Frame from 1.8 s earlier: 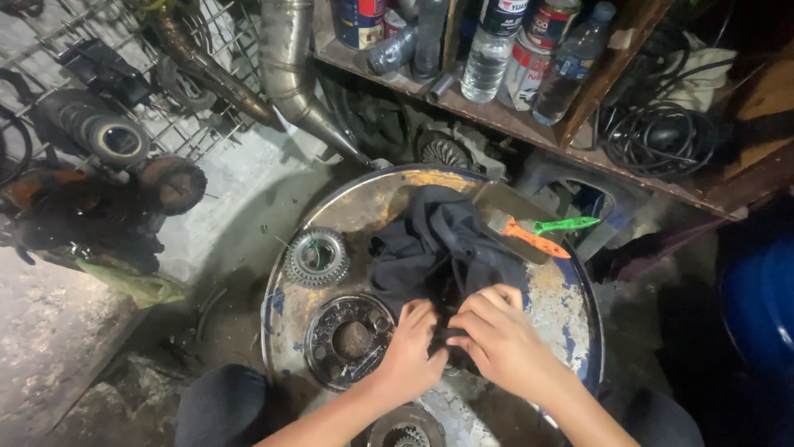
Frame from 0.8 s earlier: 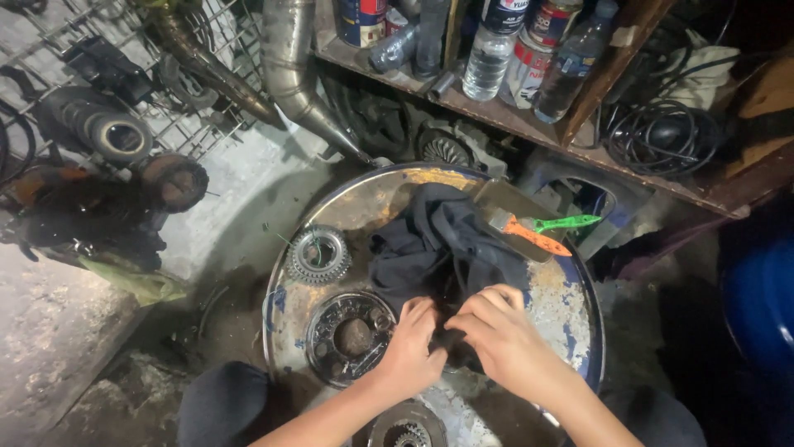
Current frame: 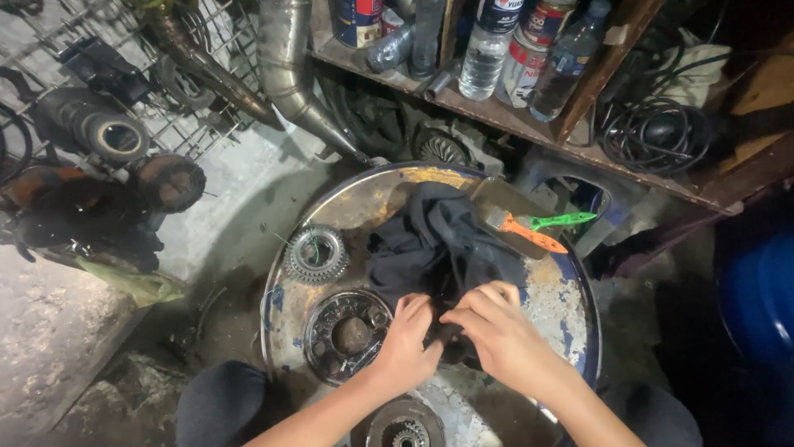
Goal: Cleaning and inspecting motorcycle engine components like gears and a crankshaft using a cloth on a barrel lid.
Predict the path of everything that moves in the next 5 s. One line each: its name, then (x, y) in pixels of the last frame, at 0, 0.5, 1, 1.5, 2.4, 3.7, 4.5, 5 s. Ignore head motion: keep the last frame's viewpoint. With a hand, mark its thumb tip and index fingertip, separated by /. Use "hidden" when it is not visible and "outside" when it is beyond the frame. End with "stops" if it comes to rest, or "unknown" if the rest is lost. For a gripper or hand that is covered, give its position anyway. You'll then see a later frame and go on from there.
right hand: (464, 324)/(445, 319) (461, 333)/(451, 325) (456, 333)/(453, 332) (453, 339)/(450, 330) (464, 336)/(454, 332) (451, 340)/(451, 323) (449, 331)/(455, 327) (450, 327)/(453, 319)

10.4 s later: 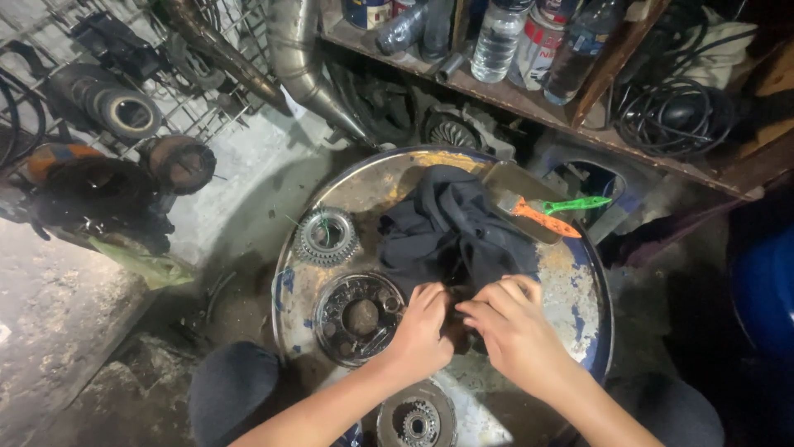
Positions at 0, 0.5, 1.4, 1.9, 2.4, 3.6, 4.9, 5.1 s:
metal crankshaft: (452, 318) (452, 317) (456, 316) (454, 316) (450, 311) (443, 305) stops
left hand: (446, 323)/(450, 318) (437, 324)/(443, 319) (443, 322)/(442, 318) (443, 321)/(446, 316) (441, 317)/(441, 312) (447, 294)/(432, 296) stops
right hand: (470, 317)/(460, 307) (476, 312)/(459, 301) (481, 308)/(473, 305) (469, 314)/(466, 308) (467, 305)/(462, 300) (471, 326)/(467, 309) (476, 349)/(477, 307) (475, 347)/(475, 303)

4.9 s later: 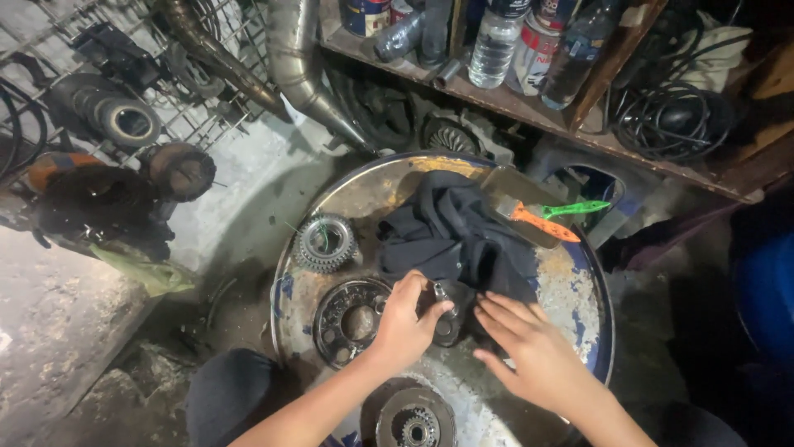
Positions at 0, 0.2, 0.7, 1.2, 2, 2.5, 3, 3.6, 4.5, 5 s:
metal crankshaft: (445, 309) (446, 310) (446, 312) (451, 318) (458, 323) stops
left hand: (448, 302)/(429, 301) (448, 302)/(426, 302) (447, 304)/(427, 304) (463, 320)/(451, 314) (469, 329)/(461, 314) (467, 328)/(460, 316) stops
right hand: (474, 356)/(475, 313) (473, 354)/(473, 310) (474, 343)/(472, 305) (478, 337)/(470, 307) (479, 337)/(467, 302) (486, 343)/(474, 308) (475, 346)/(467, 305) (485, 337)/(468, 318) (487, 348)/(468, 302) (494, 346)/(475, 300)

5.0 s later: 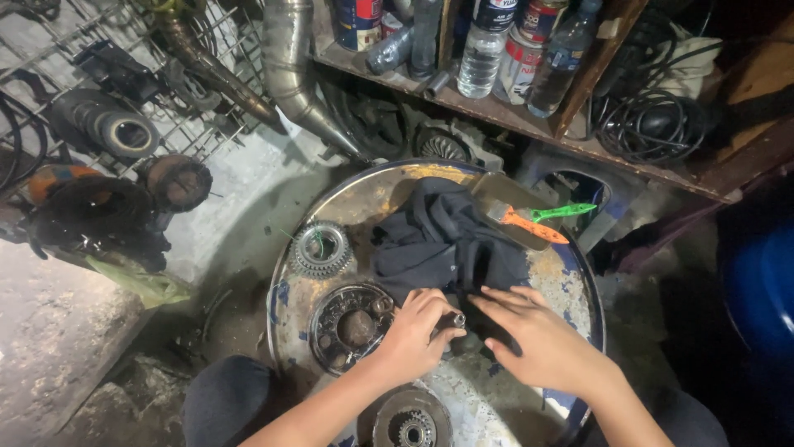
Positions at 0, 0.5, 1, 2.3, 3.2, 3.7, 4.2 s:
metal crankshaft: (452, 323) (453, 322) (449, 319) (443, 314) stops
left hand: (464, 328)/(451, 319) (465, 329)/(452, 320) (461, 324)/(452, 312) (452, 310)/(433, 313) stops
right hand: (487, 345)/(469, 300) (477, 350)/(463, 295) (484, 349)/(467, 302) (505, 361)/(473, 322) (505, 363)/(465, 328) (506, 368)/(466, 327) (512, 360)/(469, 325)

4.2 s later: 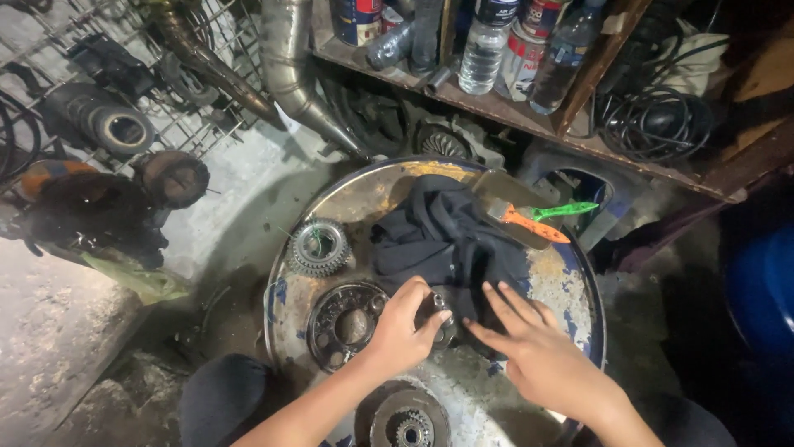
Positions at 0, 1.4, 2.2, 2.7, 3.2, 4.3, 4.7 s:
left hand: (447, 310)/(426, 311) (446, 307)/(421, 311) (449, 309)/(425, 314) (448, 311)/(428, 314) (453, 316)/(438, 317) stops
right hand: (510, 361)/(467, 325) (499, 367)/(457, 335) (501, 363)/(461, 325) (515, 350)/(469, 317) (509, 355)/(464, 320) (482, 373)/(470, 313) (471, 388)/(459, 327)

